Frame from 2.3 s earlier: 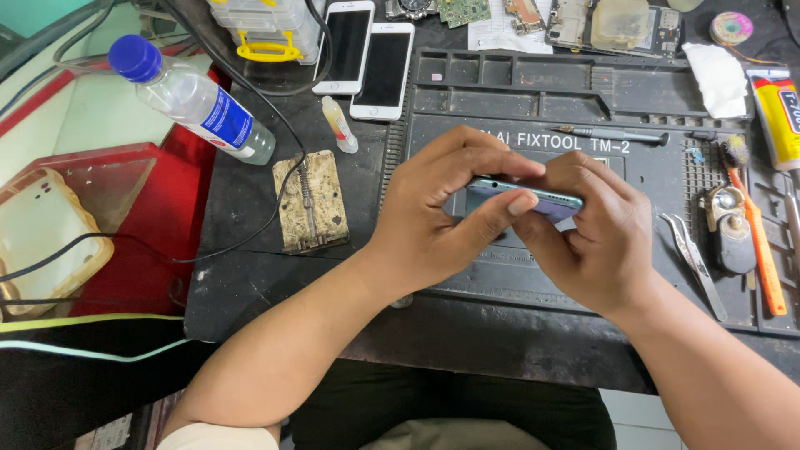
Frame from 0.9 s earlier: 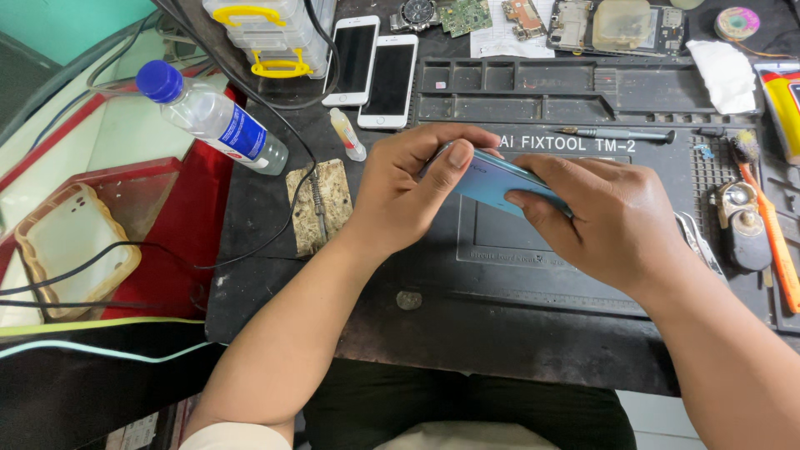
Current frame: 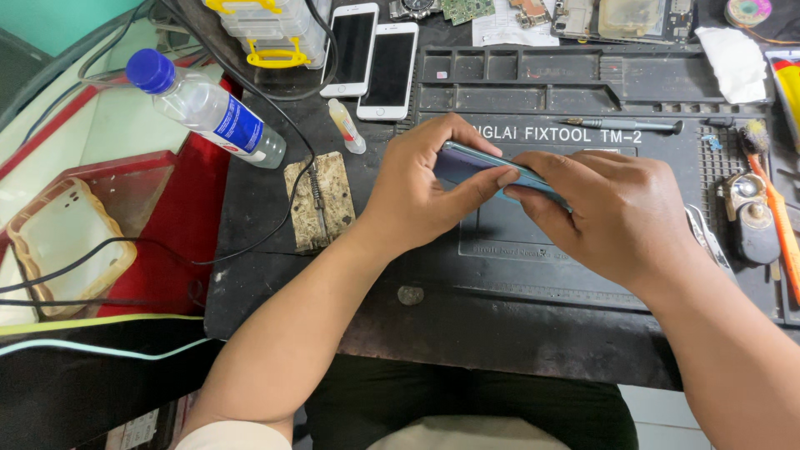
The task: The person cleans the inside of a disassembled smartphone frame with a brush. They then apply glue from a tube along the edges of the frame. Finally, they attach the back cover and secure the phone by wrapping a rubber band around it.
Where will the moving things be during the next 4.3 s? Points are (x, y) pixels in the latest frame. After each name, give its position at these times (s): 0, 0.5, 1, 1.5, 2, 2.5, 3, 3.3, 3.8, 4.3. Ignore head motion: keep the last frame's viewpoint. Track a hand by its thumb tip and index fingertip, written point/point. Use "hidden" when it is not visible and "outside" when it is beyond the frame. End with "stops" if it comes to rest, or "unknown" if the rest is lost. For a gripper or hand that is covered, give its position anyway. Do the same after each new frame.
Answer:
light blue gradient smartphone: (500, 172) (520, 176) (507, 138) (527, 176) (514, 192) (508, 173) (499, 162) (479, 142) stops
left hand: (510, 179)/(491, 166) (504, 170)/(482, 161) (459, 139)/(443, 134) (498, 168)/(521, 146) (513, 197)/(537, 162) (519, 214)/(508, 152) (503, 186)/(495, 180) (491, 165)/(482, 157) stops
right hand: (517, 199)/(524, 171) (542, 176)/(546, 165) (553, 169)/(571, 120) (528, 192)/(547, 164) (516, 213)/(529, 189) (516, 192)/(534, 152) (605, 156)/(627, 59) outside outside outside

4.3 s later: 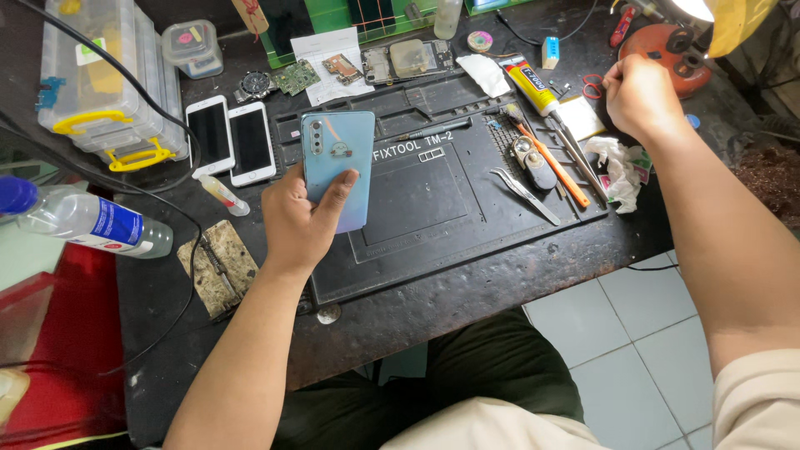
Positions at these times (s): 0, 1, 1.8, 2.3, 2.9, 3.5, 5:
light blue gradient smartphone: (338, 169) (318, 162) (320, 167) (374, 197) (359, 192) (363, 201) (321, 172)
red rubber band: (595, 90) (426, 163) (397, 180) (387, 163) (371, 138) (409, 159) (328, 155)
red rubber band: (590, 84) (434, 167) (404, 195) (404, 185) stops
left hand: (352, 184)/(345, 177) (335, 158)/(324, 184) (336, 156)/(329, 173) (384, 190)/(375, 193) (371, 182)/(368, 182) (369, 192)/(366, 189) (328, 157)/(318, 169)
right hand: (612, 84)/(606, 94) (452, 163)/(452, 157) (407, 193)/(403, 189) (405, 166)/(403, 159) (398, 171)/(397, 146) (434, 192)/(420, 180) (370, 227)/(366, 218)

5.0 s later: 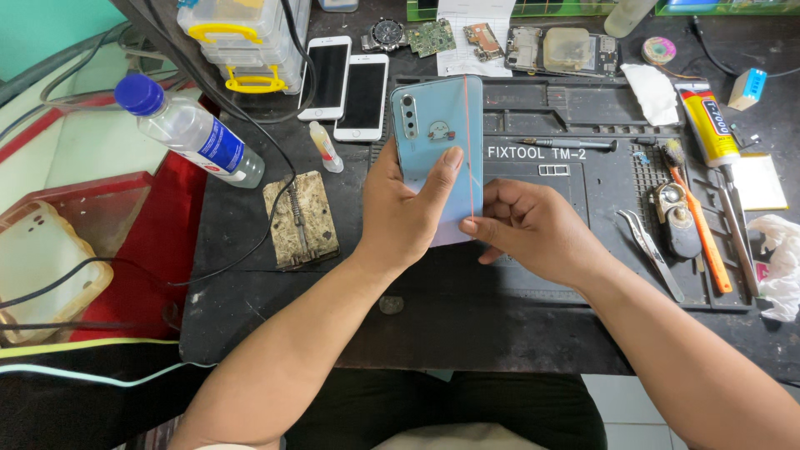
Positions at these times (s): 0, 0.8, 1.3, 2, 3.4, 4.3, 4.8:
light blue gradient smartphone: (439, 160) (430, 161) (447, 194) (460, 211) (473, 198) (478, 221) (449, 133)
red rubber band: (469, 153) (452, 160) (451, 194) (464, 211) (490, 201) (485, 221) (451, 114)
small SIM card tray: (554, 170) (552, 171) (550, 168) (554, 154) (532, 164) (539, 153) (533, 152)
left hand: (461, 151)/(441, 158) (438, 154)/(438, 138) (456, 181)/(461, 162) (475, 194)/(483, 183) (502, 203)/(472, 164) (482, 199)/(494, 190) (438, 149)/(428, 147)
right hand: (467, 233)/(462, 220) (565, 175)/(567, 163) (567, 180)/(567, 169) (561, 174)/(566, 162) (554, 174)/(548, 154) (563, 157)/(544, 157) (529, 197)/(541, 195)

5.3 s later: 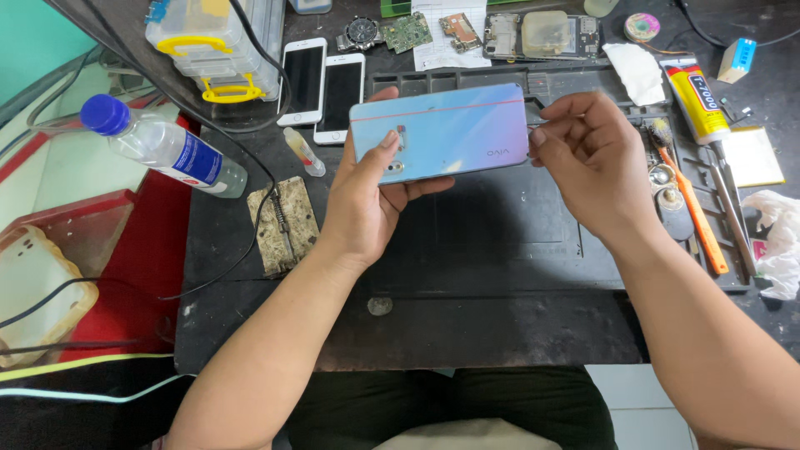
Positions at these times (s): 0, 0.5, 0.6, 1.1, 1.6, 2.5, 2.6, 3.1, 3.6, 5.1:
light blue gradient smartphone: (440, 134) (484, 139) (486, 170) (456, 213) (451, 220) (438, 209) (448, 218) (458, 232) (460, 233) (444, 229)
red rubber band: (438, 110) (472, 125) (471, 163) (433, 194) (425, 200) (411, 202) (422, 205) (435, 220) (445, 215) (428, 211)
red rubber band: (534, 129) (520, 138) (517, 140) (503, 150) (503, 153) (505, 148) (505, 151) hidden hidden (530, 151)
left hand: (393, 143)/(394, 99) (415, 167)/(428, 133) (446, 184)/(451, 142) (477, 195)/(460, 186) (479, 187)/(466, 186) (462, 172)/(444, 180) (474, 184)/(457, 189) (492, 221)/(479, 214) (496, 228)/(493, 186) (475, 209)/(477, 166)
right hand: (541, 142)/(548, 127) (558, 121)/(558, 114) (552, 131)/(559, 119) (513, 161)/(523, 119) (518, 157)/(515, 122) (514, 159)/(512, 123) (513, 159)/(512, 124) (505, 162)/(501, 133) (498, 166)/(487, 147) (508, 187)/(494, 156)

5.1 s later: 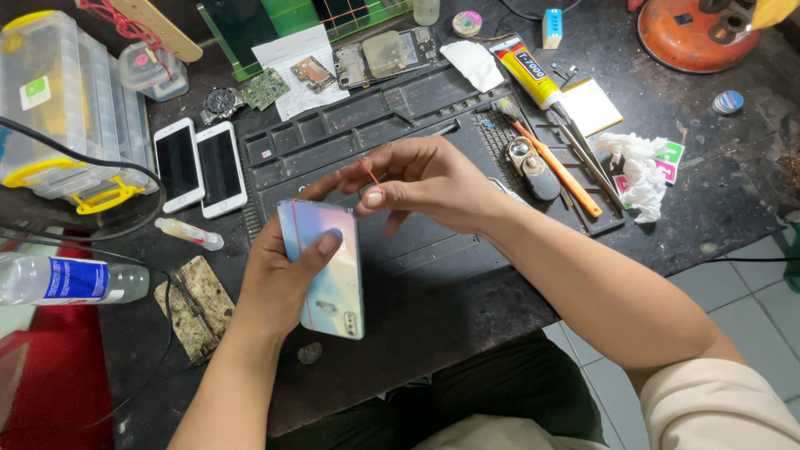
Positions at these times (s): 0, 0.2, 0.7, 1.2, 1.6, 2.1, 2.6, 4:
light blue gradient smartphone: (322, 267) (329, 255) (316, 244) (287, 234) (276, 232) (277, 253) (277, 251) (289, 224)
red rubber band: (301, 256) (306, 246) (286, 241) (247, 244) (241, 246) (246, 284) (254, 275) (275, 224)
red rubber band: (370, 174) (353, 203) (349, 216) (326, 208) (276, 225) (269, 249) (277, 241) (302, 209)
left hand: (341, 240)/(338, 199) (348, 236)/(332, 224) (318, 224)/(301, 213) (266, 209)/(259, 209) (254, 204)/(250, 208) (178, 229)/(243, 191) (170, 221)/(236, 189) (293, 224)/(321, 195)
right hand: (368, 210)/(352, 184) (351, 229)/(343, 191) (352, 264)/(348, 243) (353, 277)/(348, 264) (362, 279)/(329, 218) (356, 308)/(317, 232) (353, 304)/(309, 233) unknown

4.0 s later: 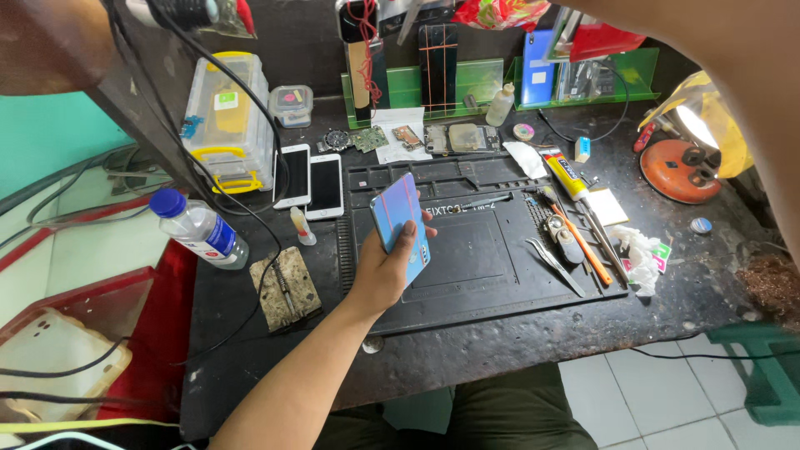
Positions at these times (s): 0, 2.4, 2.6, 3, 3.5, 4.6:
light blue gradient smartphone: (401, 230) (401, 223) (395, 225) (404, 228) (413, 234) (374, 218)
red rubber band: (391, 228) (388, 221) (377, 229) (389, 231) (397, 234) (357, 227)
red rubber band: (414, 221) (414, 214) (411, 219) (419, 223) (427, 228) (386, 212)
red rubber band: hidden hidden (487, 104) (451, 193) (442, 206) (430, 201)
left hand: (410, 229)/(426, 216) (413, 221)/(428, 212) (404, 234)/(422, 193) (423, 241)/(434, 199) (430, 254)/(442, 233) (381, 230)/(401, 186)

